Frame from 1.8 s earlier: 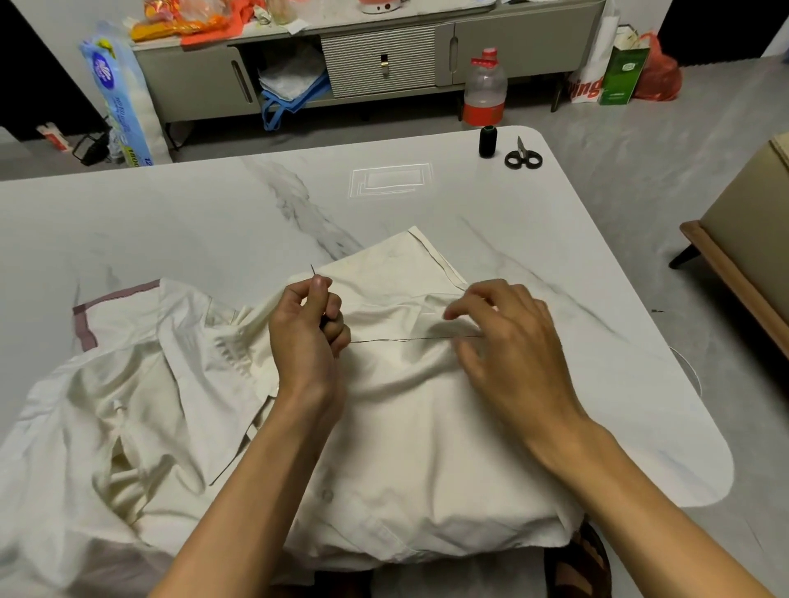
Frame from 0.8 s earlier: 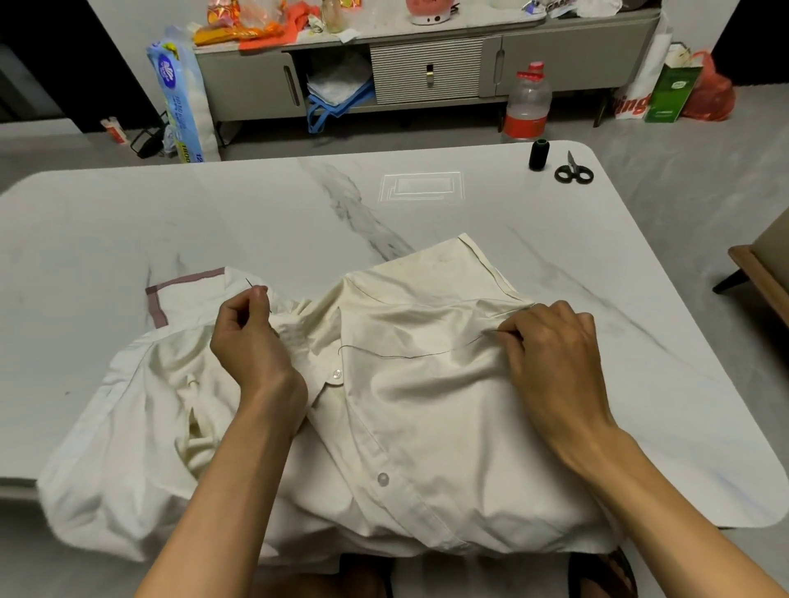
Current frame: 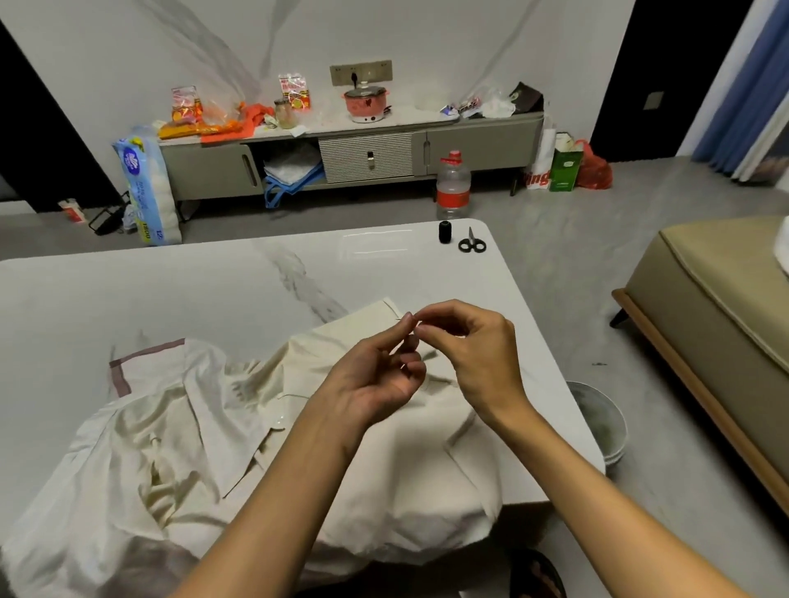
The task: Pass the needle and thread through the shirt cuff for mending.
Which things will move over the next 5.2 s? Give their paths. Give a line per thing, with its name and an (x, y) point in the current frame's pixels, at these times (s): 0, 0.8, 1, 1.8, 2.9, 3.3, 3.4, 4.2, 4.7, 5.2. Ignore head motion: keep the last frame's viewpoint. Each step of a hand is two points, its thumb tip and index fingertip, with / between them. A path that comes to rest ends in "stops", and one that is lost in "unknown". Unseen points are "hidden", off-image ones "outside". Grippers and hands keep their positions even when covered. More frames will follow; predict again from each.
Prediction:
cream white shirt: (265, 444) (265, 444) (265, 444) (265, 444) (265, 444) (265, 444) (287, 427) (303, 420) (297, 410) (294, 419)
sewing needle: (414, 323) hidden hidden (449, 222) (448, 221) hidden hidden hidden hidden hidden
strand of black thread: hidden hidden hidden hidden hidden (304, 391) (304, 391) (304, 391) (300, 388) (367, 382)
left hand: (422, 321)/(419, 321) (424, 260)/(412, 248) (441, 246)/(425, 232) (447, 237)/(444, 227) (419, 268)/(415, 258) (384, 375)/(385, 371) (401, 403)/(398, 389) (382, 400)/(382, 399) (372, 385)/(369, 392) (353, 375)/(352, 374)
right hand: (420, 329)/(415, 320) (477, 229)/(474, 229) (466, 215)/(462, 216) (455, 217)/(451, 218) (457, 250)/(455, 242) (439, 377)/(435, 383) (437, 391)/(433, 393) (396, 407)/(391, 386) (393, 384)/(393, 384) (404, 392)/(397, 396)

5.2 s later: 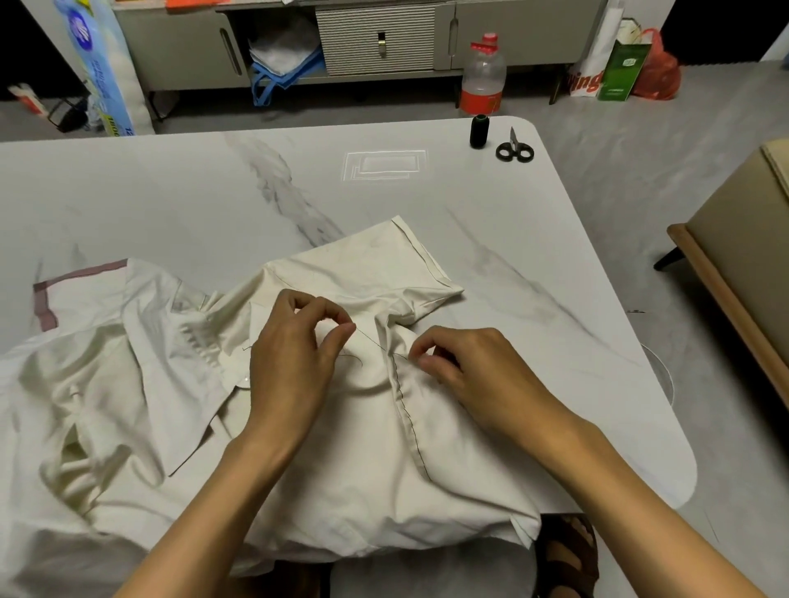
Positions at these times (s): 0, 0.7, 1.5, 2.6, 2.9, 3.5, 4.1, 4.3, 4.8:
cream white shirt: (247, 401) (257, 401) (252, 399) (248, 398) (249, 393) (251, 392) (250, 391) (245, 392) (238, 378)
strand of black thread: (367, 337) (304, 357) (432, 343) (377, 305) (380, 306) (392, 312) (410, 300) (421, 299) (425, 382)
left hand: (348, 324)/(347, 324) (377, 340)/(386, 357) (405, 315)/(409, 315) (389, 317)/(393, 333) (385, 316)/(392, 327) (386, 311)/(391, 317) (379, 310)/(385, 310) (372, 306)/(380, 314) (372, 310)/(373, 319)
right hand: (421, 352)/(410, 357) (425, 354)/(411, 359) (455, 326)/(451, 346) (388, 340)/(382, 312) (395, 326)/(394, 324) (421, 297)/(413, 303) (446, 276)/(438, 263) (481, 264)/(470, 261) (447, 351)/(444, 353)

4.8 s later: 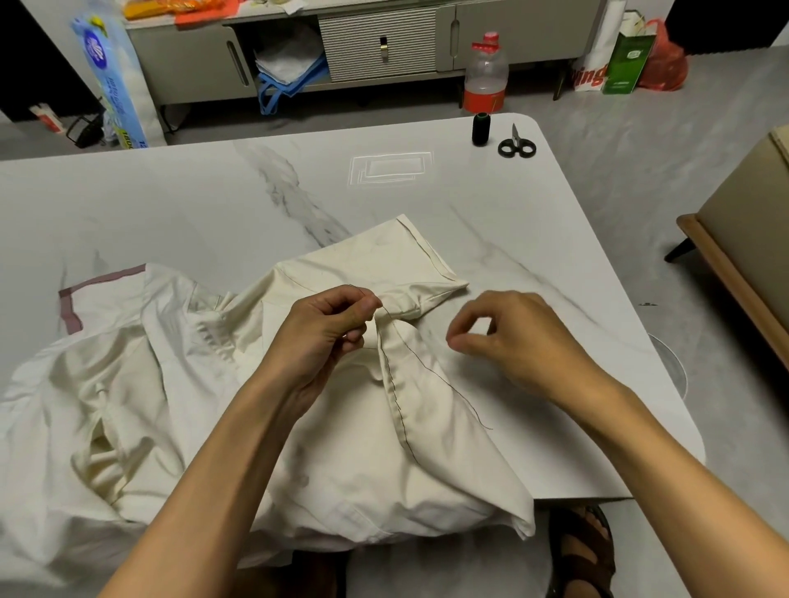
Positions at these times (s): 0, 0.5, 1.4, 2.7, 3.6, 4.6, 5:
cream white shirt: (253, 376) (244, 381) (238, 384) (239, 387) (261, 383) (250, 382) (260, 386)
strand of black thread: (432, 370) (379, 320) (381, 323) (407, 352) (429, 283) (395, 298) (425, 328)
left hand: (379, 303)/(380, 310) (373, 310)/(374, 319) (369, 326)/(372, 323) (368, 306)/(375, 297) (377, 299)/(383, 293) (377, 298)/(383, 293) (391, 301)/(398, 296)
right hand: (453, 341)/(450, 343) (376, 335)/(373, 327) (386, 326)/(379, 336) (383, 308)/(377, 300) (508, 271)/(509, 273) (406, 294)/(398, 310) (441, 267)/(435, 282)

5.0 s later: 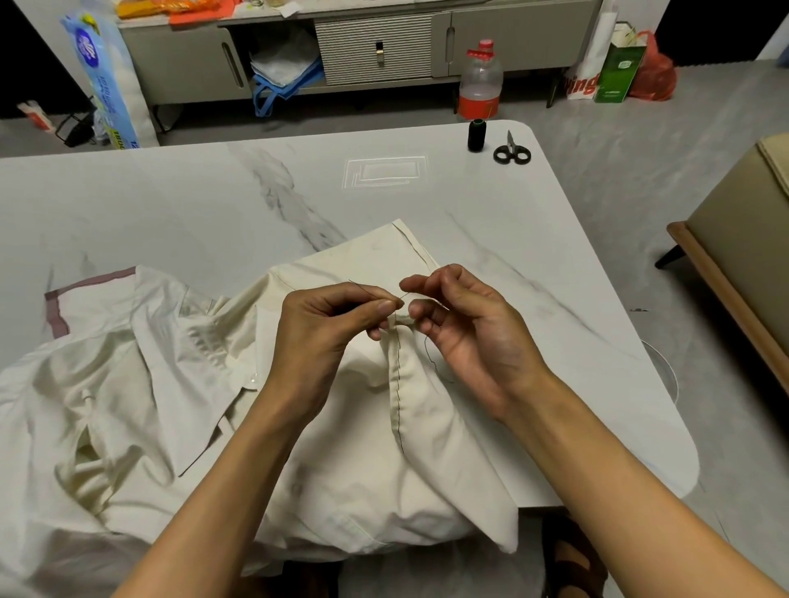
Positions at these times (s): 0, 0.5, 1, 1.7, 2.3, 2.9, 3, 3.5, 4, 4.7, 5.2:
strand of black thread: (422, 335) (411, 320) (429, 318) (444, 316) (448, 319) (434, 349) (430, 345) (428, 340) (422, 337) (413, 322) (414, 331)
left hand: (387, 308)/(394, 303) (365, 313)/(350, 327) (372, 299)/(376, 319) (413, 294)/(395, 290) (425, 322)/(429, 321) (416, 312)/(417, 321) (413, 309)/(416, 318) (407, 312)/(408, 318) (405, 313)/(406, 316) stops
right hand: (438, 274)/(432, 289) (443, 282)/(439, 297) (467, 283)/(461, 295) (463, 278)/(454, 293) (441, 272)/(426, 289) (478, 287)/(455, 278) (442, 302)/(427, 306) (419, 310)/(417, 301) (419, 313)/(421, 320) (418, 317)/(406, 303) (409, 310)/(414, 320)

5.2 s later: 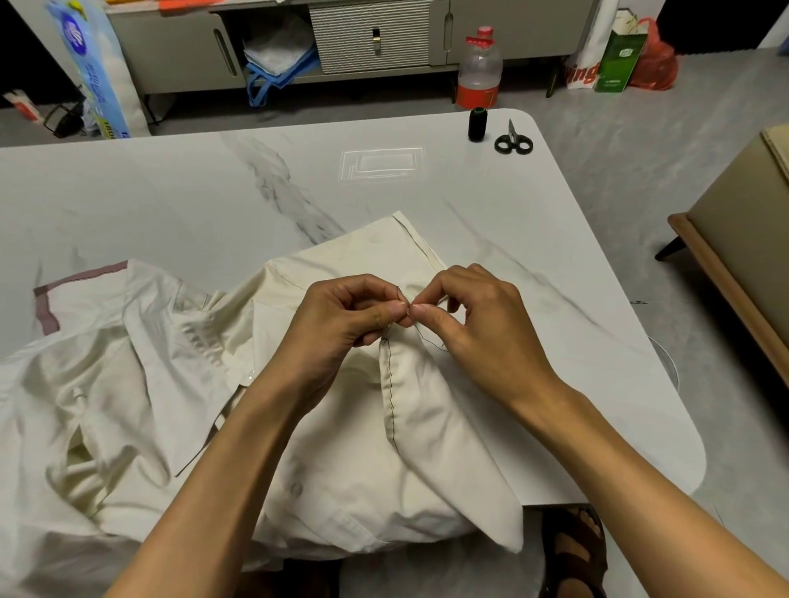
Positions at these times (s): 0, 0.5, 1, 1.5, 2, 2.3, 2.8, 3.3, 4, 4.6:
strand of black thread: (417, 327) (393, 300) (388, 305) (387, 308) (389, 313) (388, 308) (393, 300) (395, 296) stops
left hand: (405, 309)/(403, 311) (397, 302)/(397, 310) (387, 319)/(385, 321) (379, 326)/(379, 330) (383, 323)/(380, 319) (380, 313)/(383, 310) (378, 307)/(384, 301) (382, 301)/(383, 298) (385, 301)/(386, 300) (390, 303)/(388, 299)
right hand: (411, 305)/(417, 315) (388, 324)/(396, 310) (383, 324)/(381, 323) (390, 324)/(383, 333) (392, 324)/(382, 334) (402, 331)/(382, 324) (413, 340)/(379, 323) (399, 310)/(395, 309) (413, 301)/(403, 298) (413, 291)/(407, 298)

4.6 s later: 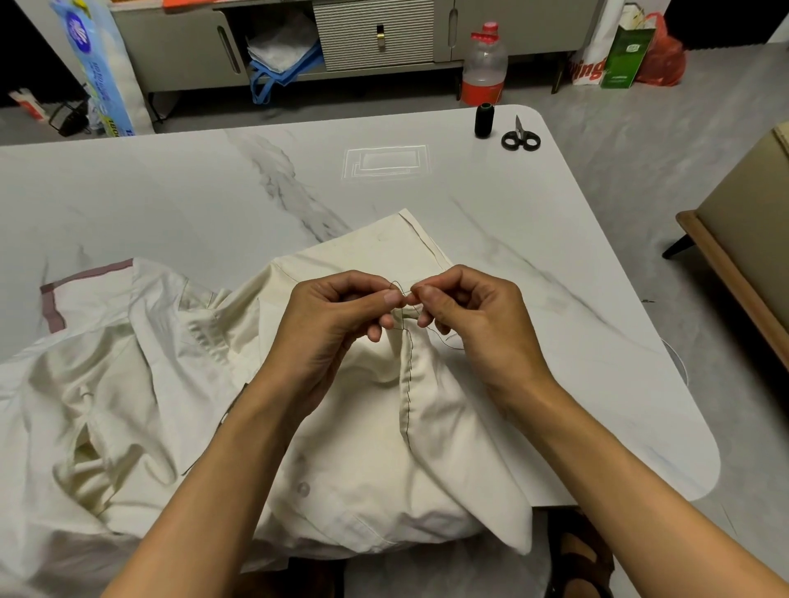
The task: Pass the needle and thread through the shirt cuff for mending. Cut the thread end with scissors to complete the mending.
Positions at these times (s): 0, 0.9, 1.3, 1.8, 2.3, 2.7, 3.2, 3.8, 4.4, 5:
cream white shirt: (253, 382) (251, 383) (251, 383) (259, 379) (263, 369) (274, 329) (274, 353) (267, 378) (261, 386) (260, 385)
black-handled scissors: (520, 136) (520, 136) (520, 136) (520, 136) (520, 136) (516, 125) (511, 193) (526, 281) (498, 320) (496, 313)
strand of black thread: (406, 292) (409, 318) (414, 317) (435, 322) (443, 333) (443, 322) (446, 331) (449, 340) (440, 332) (433, 323)
left hand: (399, 301)/(396, 297) (365, 316)/(361, 315) (368, 298)/(356, 300) (417, 312)/(411, 314) (411, 284)/(408, 283) (410, 278)/(408, 277) (411, 269)/(408, 268) (402, 266)/(400, 264) (401, 263)/(400, 262) (408, 268)/(406, 262)
right hand: (422, 289)/(415, 296) (447, 280)/(442, 288) (447, 277)/(440, 287) (435, 261)/(432, 268) (474, 197)/(481, 179) (495, 148)/(516, 141) (508, 202)/(520, 208) (518, 299)/(540, 307) (493, 350)/(508, 330) (490, 344)/(506, 321)

